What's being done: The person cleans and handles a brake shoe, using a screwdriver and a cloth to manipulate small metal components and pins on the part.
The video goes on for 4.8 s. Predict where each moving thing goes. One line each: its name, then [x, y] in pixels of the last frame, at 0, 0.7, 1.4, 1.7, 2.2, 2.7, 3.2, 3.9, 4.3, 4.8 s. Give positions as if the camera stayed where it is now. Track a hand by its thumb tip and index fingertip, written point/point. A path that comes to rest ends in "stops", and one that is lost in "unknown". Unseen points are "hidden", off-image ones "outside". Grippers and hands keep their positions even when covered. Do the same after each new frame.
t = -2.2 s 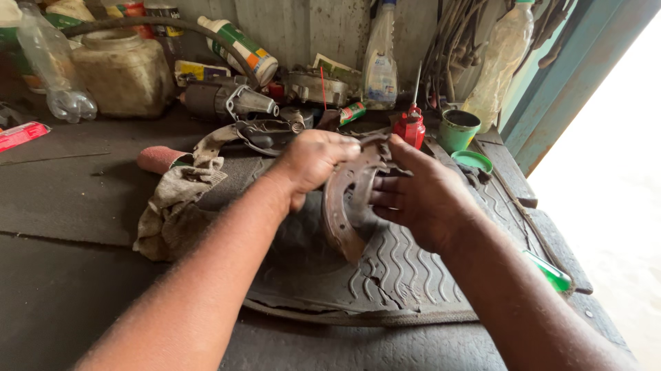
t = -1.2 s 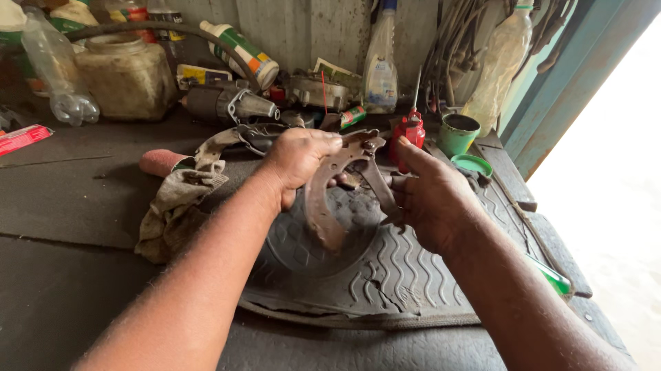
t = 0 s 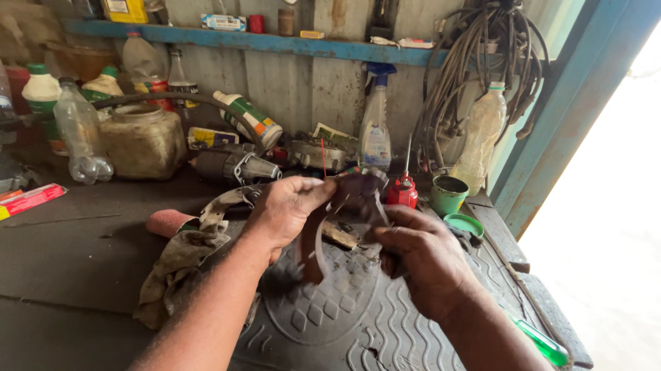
rusty curved brake shoe with lever: [314, 222] [303, 229] [308, 234] [288, 214] [314, 239] [323, 232] [314, 223] [289, 204] stops
left hand: [329, 186]/[327, 190] [326, 189]/[322, 201] [328, 185]/[333, 203] [280, 162]/[288, 159] [328, 186]/[339, 199] [331, 178]/[342, 194] [306, 164]/[325, 182] [265, 154]/[282, 148] [266, 156]/[286, 156] [260, 152]/[283, 165]
right hand: [379, 233]/[368, 215] [364, 287]/[345, 257] [364, 260]/[360, 234] [360, 276]/[364, 255] [366, 269]/[360, 239] [385, 262]/[374, 233] [382, 252]/[377, 222] [380, 212]/[381, 219] [415, 201]/[430, 199] [406, 190]/[399, 177]

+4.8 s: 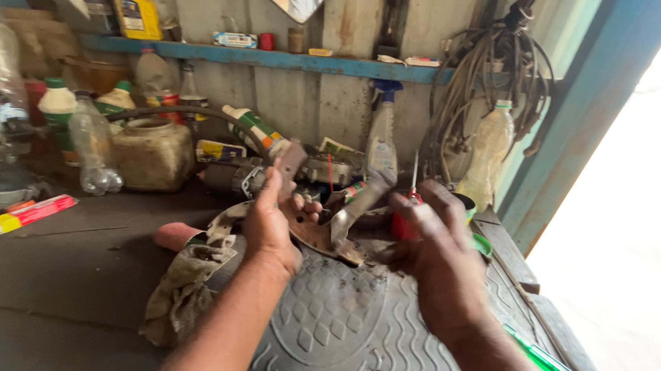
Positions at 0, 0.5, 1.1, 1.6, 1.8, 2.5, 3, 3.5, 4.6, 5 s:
rusty curved brake shoe with lever: [299, 222] [310, 217] [294, 213] [301, 218] [301, 217] [307, 221] [311, 216] [329, 232] [330, 234] [343, 229]
left hand: [270, 167]/[293, 179] [297, 167]/[313, 175] [271, 160]/[290, 163] [285, 170]/[301, 173] [282, 161]/[300, 173] [290, 172]/[307, 179] [291, 171]/[305, 182] [311, 184]/[326, 195] [315, 195]/[319, 213] [341, 189]/[339, 206]
right hand: [418, 207]/[410, 193] [404, 225]/[409, 238] [397, 225]/[396, 244] [405, 219]/[395, 238] [396, 228]/[393, 252] [404, 227]/[393, 249] [426, 212]/[402, 226] [409, 223]/[396, 238] [430, 221]/[407, 233] [375, 250]/[389, 233]

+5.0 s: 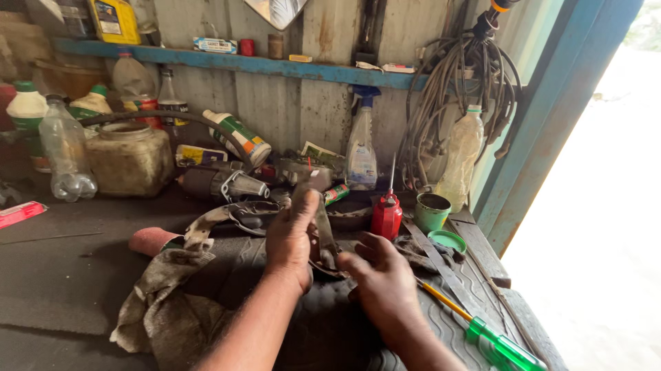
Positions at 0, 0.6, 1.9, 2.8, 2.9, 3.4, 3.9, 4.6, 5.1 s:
rusty curved brake shoe with lever: [315, 232] [320, 244] [327, 244] [297, 245] [290, 242] [292, 252] stops
left hand: [312, 192]/[312, 209] [325, 197]/[316, 220] [319, 196]/[328, 207] [272, 183]/[296, 197] [252, 186]/[277, 205] [269, 182]/[288, 203] stops
right hand: [345, 251]/[360, 235] [387, 241]/[384, 247] [369, 234]/[360, 242] [388, 236]/[387, 240] [392, 240]/[392, 240] [375, 248]/[378, 250] stops

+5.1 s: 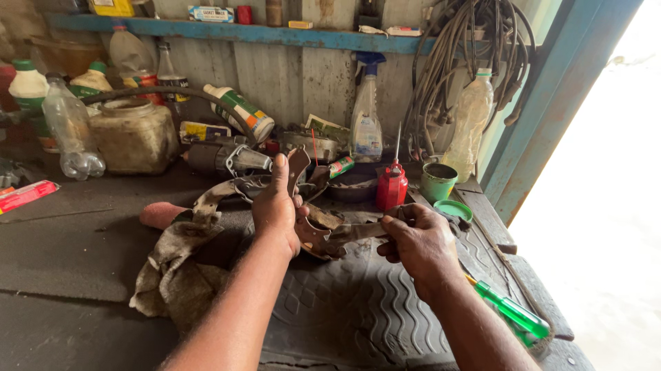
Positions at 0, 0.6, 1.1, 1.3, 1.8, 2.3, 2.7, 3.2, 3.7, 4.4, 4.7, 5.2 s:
rusty curved brake shoe with lever: [305, 225] [300, 206] [325, 238] [332, 241] [323, 248] [321, 248] [322, 249] [320, 249] [320, 245] [326, 233] [330, 231] [331, 229]
left hand: [279, 158]/[298, 181] [252, 160]/[292, 169] [333, 189]/[344, 202] [339, 193]/[348, 203] [340, 196]/[345, 205] [340, 196]/[345, 205] [341, 196]/[347, 202] [341, 197]/[346, 203] [333, 194]/[340, 203] [326, 184]/[340, 189] [327, 185]/[343, 187] [332, 177]/[349, 175]
right hand: [386, 217]/[386, 220] [389, 209]/[385, 218] [400, 218]/[397, 210] [401, 218]/[397, 214] [387, 221]/[384, 228] [390, 220]/[387, 228] [393, 221]/[388, 228] [393, 221]/[389, 227] [362, 249]/[365, 240] [353, 259]/[347, 255] [347, 258]/[337, 249] [343, 265]/[340, 247]

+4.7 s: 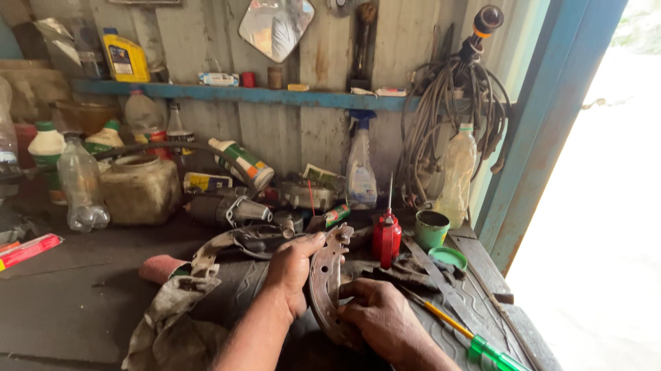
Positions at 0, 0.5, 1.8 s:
rusty curved brake shoe with lever: [323, 283] [324, 281] [318, 297]
right hand: [340, 312]/[331, 302] [337, 320]/[334, 300] [337, 298]/[337, 293]

